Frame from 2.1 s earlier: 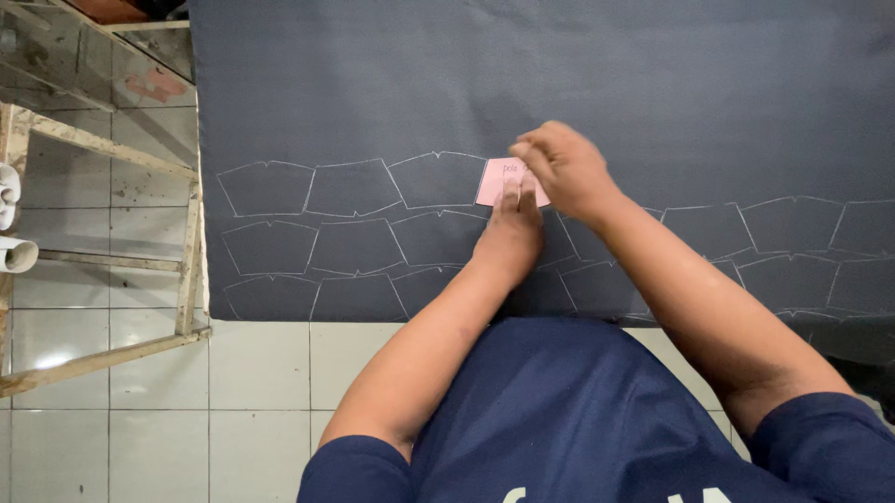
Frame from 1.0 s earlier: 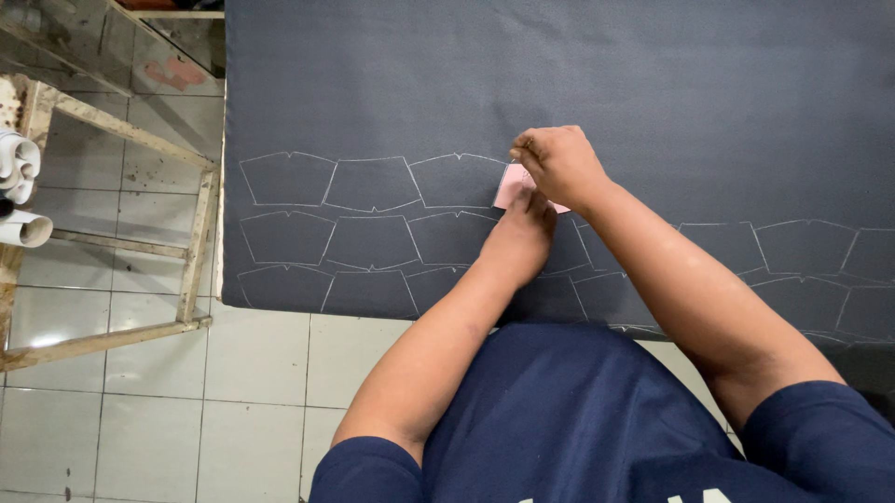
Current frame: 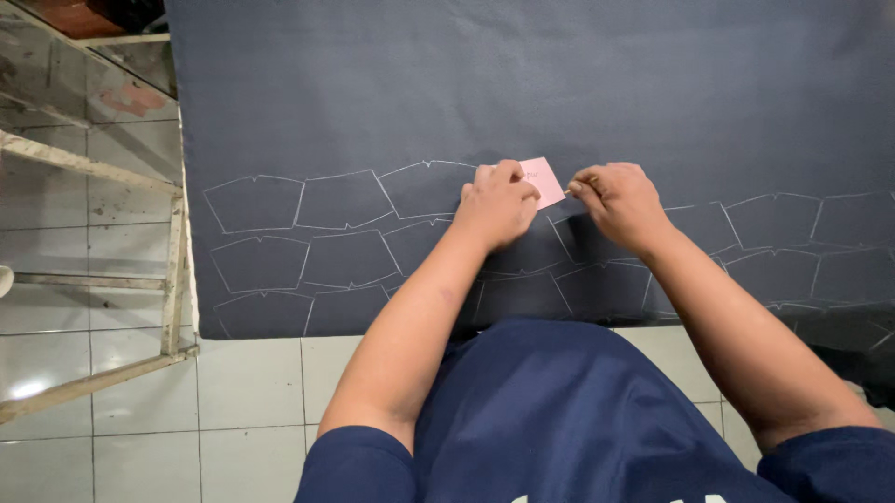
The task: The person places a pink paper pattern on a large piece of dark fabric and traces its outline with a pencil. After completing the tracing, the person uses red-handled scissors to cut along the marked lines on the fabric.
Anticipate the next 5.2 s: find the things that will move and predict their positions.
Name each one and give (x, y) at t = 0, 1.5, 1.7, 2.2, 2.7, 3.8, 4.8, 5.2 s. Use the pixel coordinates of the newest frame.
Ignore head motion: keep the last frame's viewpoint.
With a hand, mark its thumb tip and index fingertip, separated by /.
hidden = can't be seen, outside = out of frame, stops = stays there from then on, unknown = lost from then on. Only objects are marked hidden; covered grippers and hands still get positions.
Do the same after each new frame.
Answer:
pink paper pattern: (526, 184) (529, 182) (530, 183) (518, 187) (616, 166) (613, 171) (595, 175) (595, 176)
short pencil: (576, 189) (522, 214) (500, 214) (566, 180) (669, 177) (674, 160) (654, 151) (651, 154)
left hand: (532, 202)/(534, 199) (526, 159)/(521, 185) (519, 154)/(521, 178) (507, 218)/(517, 197) (511, 215)/(494, 172) (520, 204)/(504, 168) (545, 192)/(546, 163) (570, 209)/(548, 163)
right hand: (572, 185)/(574, 185) (515, 217)/(520, 210) (497, 221)/(490, 219) (554, 188)/(564, 176) (663, 182)/(656, 169) (647, 174)/(669, 146) (629, 169)/(642, 154) (626, 170)/(641, 153)

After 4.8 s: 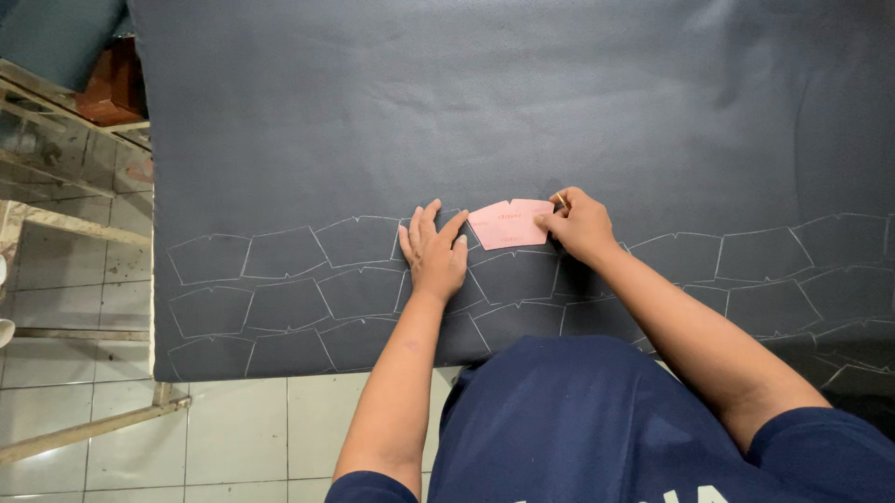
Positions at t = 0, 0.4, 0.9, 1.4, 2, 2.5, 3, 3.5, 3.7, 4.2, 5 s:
short pencil: (562, 201) (562, 204) (561, 204) (558, 202) (517, 220) (482, 235) (472, 204) (518, 186) (524, 192) (536, 188) (561, 236)
left hand: (464, 240)/(465, 215) (487, 255)/(465, 215) (487, 252)/(465, 216) (487, 251)/(465, 214) (529, 257)/(522, 235) (531, 265)/(529, 253) (528, 255)/(527, 236) (523, 257)/(522, 231) (523, 259)/(523, 233) (519, 263)/(526, 232) (519, 206)/(508, 214)
right hand: (540, 218)/(555, 204) (540, 218)/(556, 202) (540, 219)/(554, 206) (540, 219)/(557, 207) (500, 196)/(499, 194) (474, 236)/(481, 236) (463, 205)/(464, 205) (506, 189)/(509, 188) (513, 195)/(514, 193) (527, 192)/(527, 192) (555, 240)/(554, 237)

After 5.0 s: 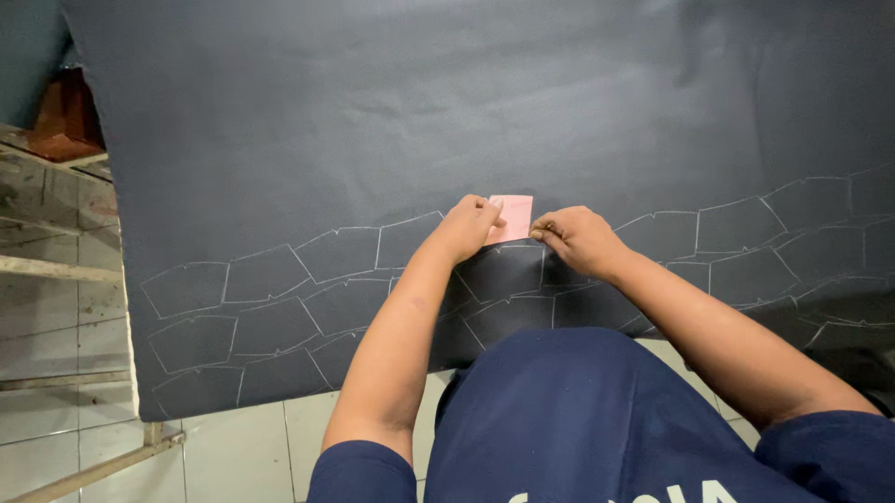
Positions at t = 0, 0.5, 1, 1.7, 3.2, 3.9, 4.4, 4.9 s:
pink paper pattern: (505, 218) (503, 212) (493, 221) (582, 203) (568, 205) stops
short pencil: (541, 229) (488, 244) (533, 198) (643, 185) (629, 194) (632, 204) (630, 203) (587, 204)
left hand: (497, 203)/(487, 212) (482, 195)/(493, 213) (491, 244)/(490, 231) (527, 238)/(511, 216) (531, 236)/(525, 227) (531, 233)/(527, 227) (528, 236)/(527, 226) (584, 235)/(577, 212)
right hand: (536, 234)/(535, 231) (487, 253)/(478, 248) (520, 230)/(534, 197) (618, 200)/(628, 187) (610, 214)/(608, 196) (612, 211)/(608, 200) (611, 210)/(608, 201) (594, 158)/(590, 158)

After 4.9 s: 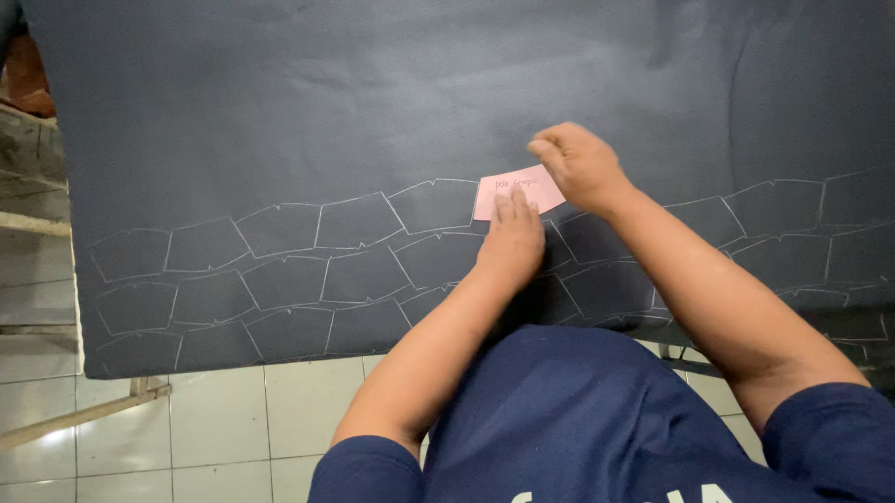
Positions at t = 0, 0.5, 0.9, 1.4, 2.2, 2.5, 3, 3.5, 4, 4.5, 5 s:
pink paper pattern: (516, 193) (513, 191) (514, 191) (504, 195) (521, 190) (529, 189) (531, 190) (530, 189) (535, 186) (530, 185) (523, 194)
short pencil: (535, 193) (484, 191) (476, 185) (490, 159) (560, 167) (588, 186) (549, 206) (538, 207) (518, 213) (540, 187) (561, 163)
left hand: (534, 226)/(530, 201) (524, 238)/(531, 223) (522, 241)/(529, 226) (525, 232)/(531, 202) (527, 234)/(547, 201) (530, 211)/(534, 209) (526, 181)/(522, 181) (522, 180)/(520, 182) (515, 171)/(524, 189) (509, 174)/(518, 191) (494, 207)/(474, 181)
right hand: (537, 147)/(538, 145) (476, 195)/(478, 197) (465, 195)/(476, 195) (481, 165)/(487, 162) (556, 163)/(559, 163) (576, 187)/(579, 187) (539, 210)/(543, 209) (528, 214)/(532, 212) (514, 221)/(512, 217) (518, 207)/(515, 202) (546, 186)/(558, 167)

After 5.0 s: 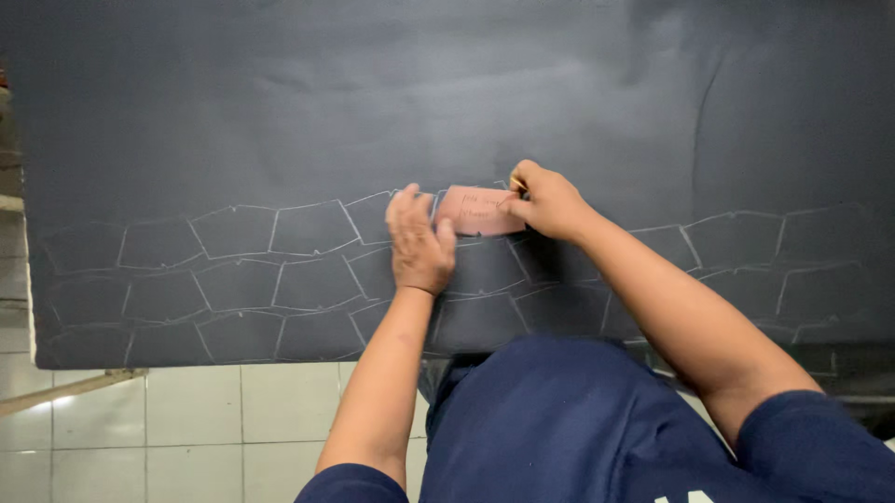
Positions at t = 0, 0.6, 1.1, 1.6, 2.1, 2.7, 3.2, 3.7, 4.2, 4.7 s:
pink paper pattern: (480, 211) (565, 188) (559, 195) (560, 196) (559, 196) (558, 196) (560, 196) (562, 195) (537, 197) (540, 202)
short pencil: (519, 183) (627, 174) (623, 178) (621, 178) (620, 180) (621, 181) (624, 181) (621, 185) (543, 196) (522, 189)
left hand: (448, 223)/(430, 196) (523, 213)/(510, 172) (512, 205)/(514, 186) (517, 205)/(512, 189) (515, 202)/(514, 191) (516, 202)/(504, 187) (533, 222)/(515, 189) (551, 228)/(555, 217) (578, 247)/(580, 214) (580, 240)/(583, 222)
right hand: (503, 205)/(516, 186) (601, 214)/(620, 161) (595, 220)/(603, 178) (596, 220)/(605, 177) (594, 220)/(606, 176) (595, 218)/(608, 174) (597, 220)/(608, 177) (598, 219)/(608, 178) (534, 198)/(534, 196) (516, 194)/(516, 192)

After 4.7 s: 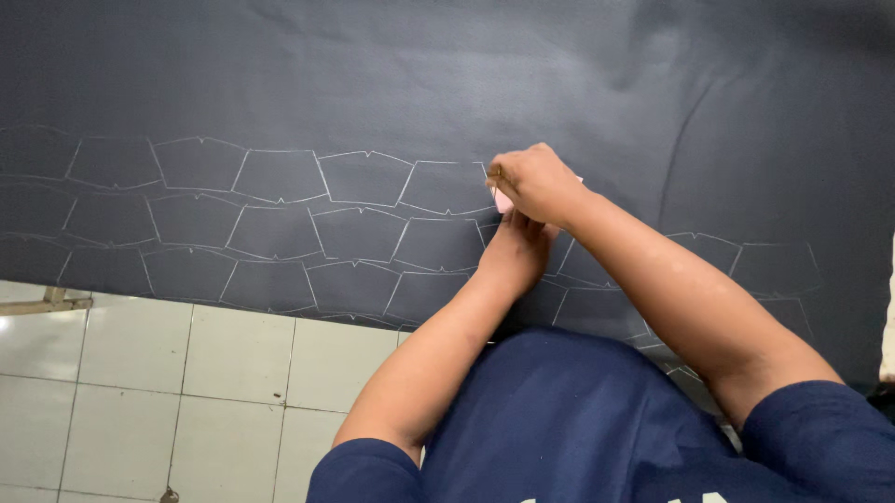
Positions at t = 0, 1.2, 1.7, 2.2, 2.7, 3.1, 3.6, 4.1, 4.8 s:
pink paper pattern: (513, 194) (526, 189) (533, 190) (543, 192) (549, 195) (547, 195) (546, 186) (537, 197) (652, 197)
short pencil: (496, 176) (555, 160) (574, 163) (603, 177) (587, 216) (567, 216) (549, 207) (590, 191) (640, 201)
left hand: (545, 238)/(551, 222) (542, 234)/(548, 211) (535, 237)/(548, 207) (552, 195)/(546, 201) (546, 168)/(536, 195) (540, 164)/(533, 193) (529, 174)/(535, 184) (531, 219)/(537, 191) (558, 218)/(550, 188)
right hand: (489, 179)/(491, 178) (542, 161)/(545, 162) (571, 164)/(571, 164) (596, 175)/(597, 176) (577, 217)/(577, 217) (558, 220)/(558, 216) (535, 211)/(531, 210) (563, 210)/(592, 198) (696, 213)/(705, 203)

